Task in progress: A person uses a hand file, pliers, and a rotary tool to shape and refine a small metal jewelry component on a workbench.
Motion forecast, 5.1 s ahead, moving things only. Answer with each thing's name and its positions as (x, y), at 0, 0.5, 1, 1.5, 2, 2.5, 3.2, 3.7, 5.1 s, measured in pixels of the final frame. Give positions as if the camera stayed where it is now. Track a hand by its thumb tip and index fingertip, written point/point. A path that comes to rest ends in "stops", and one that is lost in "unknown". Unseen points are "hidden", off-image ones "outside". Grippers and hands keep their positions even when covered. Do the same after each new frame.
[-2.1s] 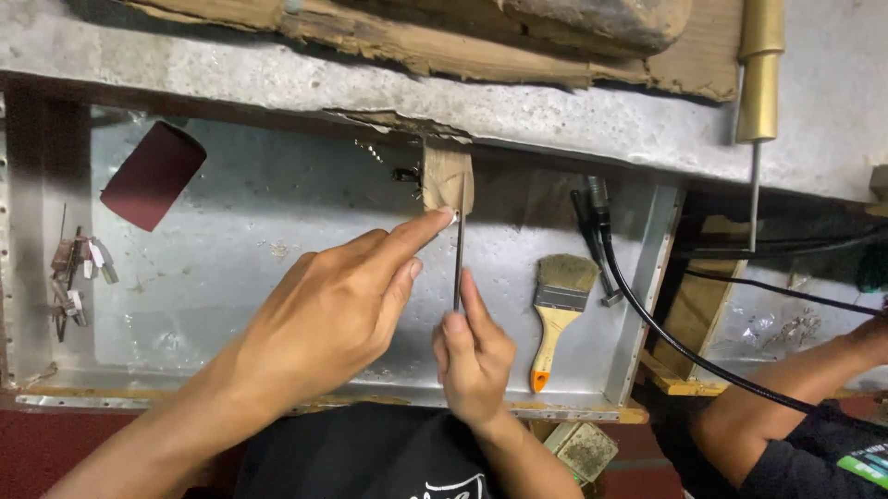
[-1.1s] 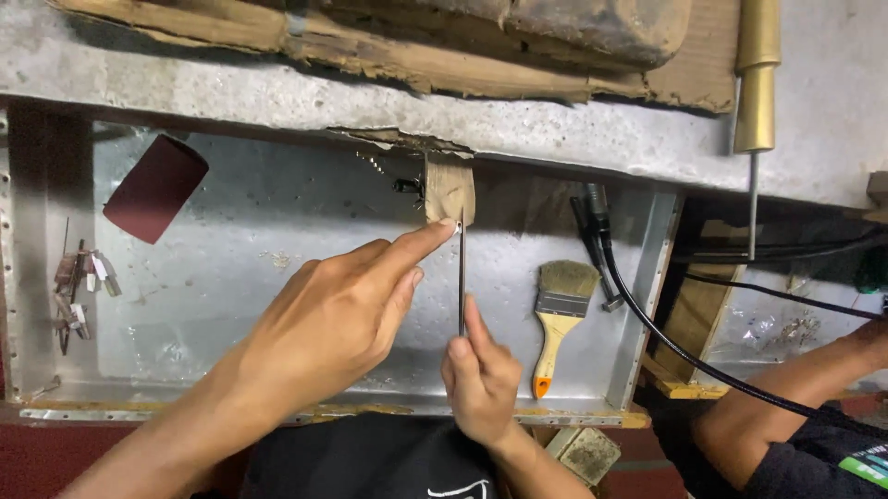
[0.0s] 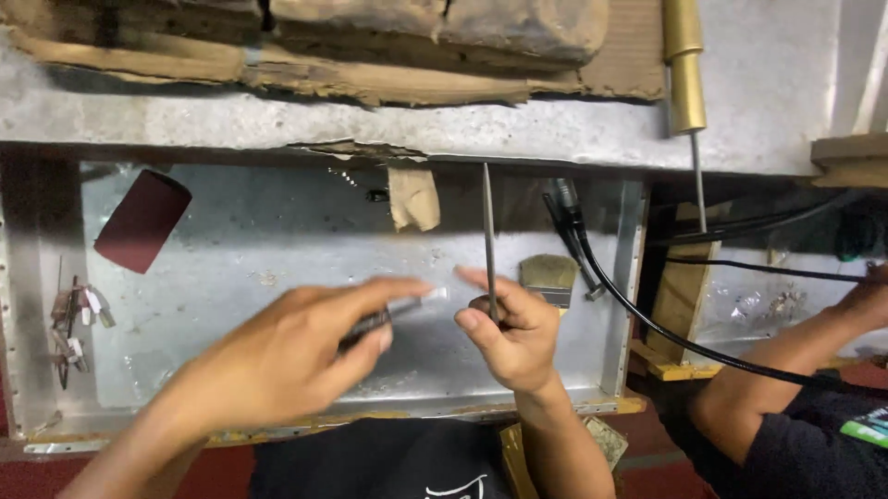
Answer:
steel hand file: (490, 256) (508, 295) (534, 281) (530, 281) (471, 246) (445, 278) (440, 265) (441, 276) (435, 251)
dark-handled pliers: (372, 322) (389, 363) (398, 367) (420, 359) (394, 304) (369, 251) stops
small silver jewelry piece: (441, 292) (463, 337) (472, 334) (471, 333) hidden hidden hidden hidden hidden
left hand: (389, 340)/(434, 289) (379, 381)/(444, 335) (378, 390)/(450, 334) (389, 395)/(445, 321) (387, 303)/(416, 240) (340, 247)/(418, 224) (345, 242)/(422, 220) stops
right hand: (461, 313)/(465, 272) (465, 341)/(464, 326) (469, 340)/(472, 318) (469, 339)/(468, 326) (465, 309)/(492, 259) (468, 341)/(464, 295) (454, 322)/(456, 280) (457, 338)/(456, 292) (448, 309)/(453, 263)

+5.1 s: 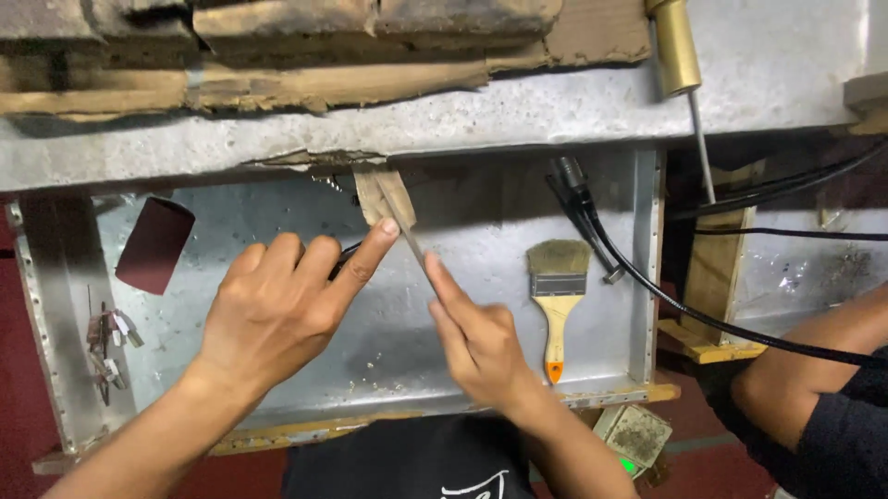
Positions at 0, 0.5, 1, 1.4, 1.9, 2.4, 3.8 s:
steel hand file: (416, 251) (422, 263) (452, 249) (426, 274) (419, 257) (431, 281) (438, 259)
right hand: (437, 309)/(435, 262) (441, 316)/(440, 273) (472, 319)/(474, 278) (447, 331)/(441, 283) (439, 307)/(435, 263) (454, 338)/(450, 295) (463, 295)/(455, 275)

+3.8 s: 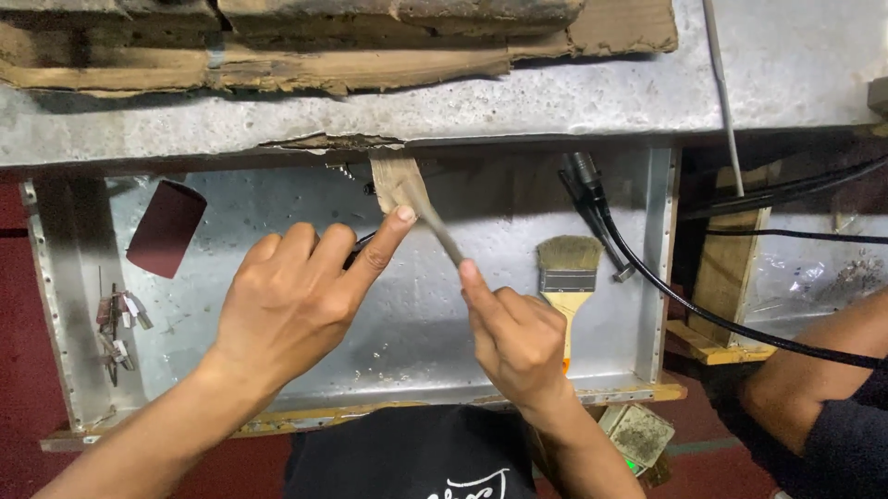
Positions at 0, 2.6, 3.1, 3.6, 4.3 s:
steel hand file: (452, 251) (600, 284) (602, 280) (606, 277) (600, 273)
dark-handled pliers: (361, 245) hidden hidden hidden (446, 409)
right hand: (476, 288)/(469, 267) (597, 299)/(584, 294) (598, 294)/(584, 288) (598, 293)/(588, 285) (524, 345)/(512, 332)

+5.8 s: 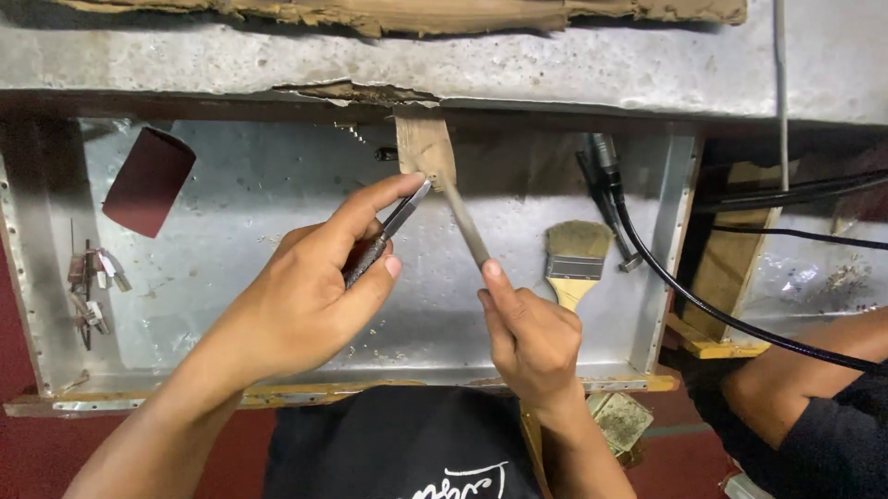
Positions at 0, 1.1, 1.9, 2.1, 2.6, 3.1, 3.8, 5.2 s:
steel hand file: (476, 247) (539, 245) (521, 253) (508, 238) (457, 236) (451, 222) (441, 209) (462, 236)
dark-handled pliers: (380, 238) (418, 368) (412, 335) (403, 302) (380, 222) stops
small silver jewelry piece: (433, 179) (492, 315) (477, 280) (443, 207) (441, 197) hidden hidden (443, 194)
left hand: (394, 262)/(421, 177) (398, 407)/(473, 321) (408, 360)/(456, 277) (383, 255)/(422, 206) (350, 217)/(429, 189) (344, 214)/(438, 187) (350, 215)/(432, 185) (352, 209)/(435, 189)
right hand: (493, 289)/(493, 270) (493, 318)/(488, 307) (489, 296)/(498, 258) (509, 307)/(528, 255) (479, 301)/(477, 256) (467, 278)/(472, 233) (461, 273)/(466, 230) (481, 283)/(476, 241)

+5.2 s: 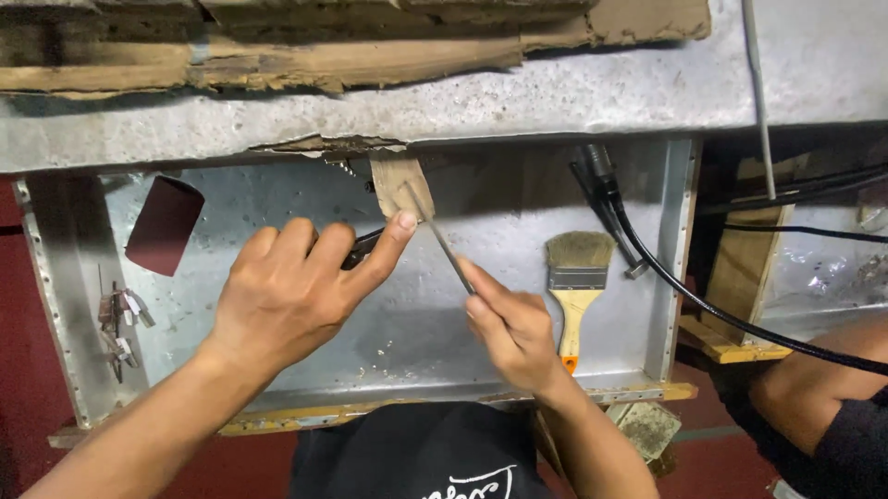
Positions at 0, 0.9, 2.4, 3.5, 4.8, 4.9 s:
steel hand file: (450, 255) (434, 250) (444, 245) (504, 258) (448, 254) (451, 276)
small silver jewelry piece: (419, 220) hidden (400, 212) (449, 307) (414, 223) (412, 222)
left hand: (332, 242)/(409, 216) (334, 250)/(405, 216) (348, 268)/(388, 211) (394, 363)/(427, 302) (365, 285)/(397, 221) (369, 288)/(395, 220)
right hand: (471, 301)/(464, 259) (453, 299)/(452, 257) (463, 294)/(457, 249) (463, 317)/(462, 292) (460, 310)/(461, 266) (462, 332)/(466, 289)

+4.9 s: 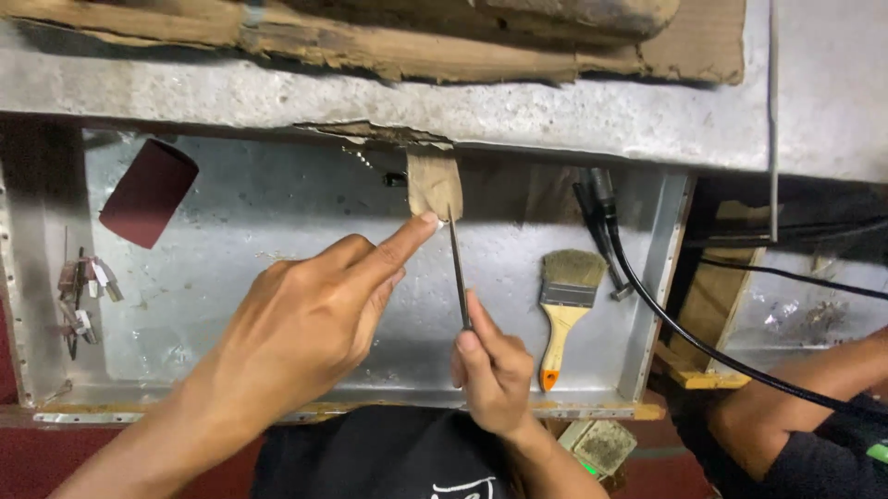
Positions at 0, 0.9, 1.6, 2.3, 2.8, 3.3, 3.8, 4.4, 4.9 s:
steel hand file: (459, 281) (446, 279) (449, 260) (460, 262) (530, 295) (500, 269) (472, 272) (460, 254) (471, 266)
dark-handled pliers: hidden hidden hidden hidden (403, 398) (412, 369) (377, 251) (388, 248) (389, 248)
small silver jewelry piece: (441, 223) (439, 222) (440, 223) (441, 227) (489, 359) (477, 325) (448, 223) stops
left hand: (387, 285)/(426, 219) (397, 288)/(425, 221) (397, 287)/(427, 221) (394, 291)/(428, 225) (391, 427)/(466, 348) (406, 380)/(457, 314) (352, 244)/(439, 213) (344, 245)/(448, 207) (350, 240)/(450, 212)
right hand: (465, 339)/(473, 296) (436, 336)/(455, 299) (432, 316)/(456, 276) (458, 307)/(471, 264) (484, 361)/(479, 347) (478, 332)/(512, 282) (497, 340)/(490, 289) (477, 321)/(484, 275) (487, 331)/(491, 291)

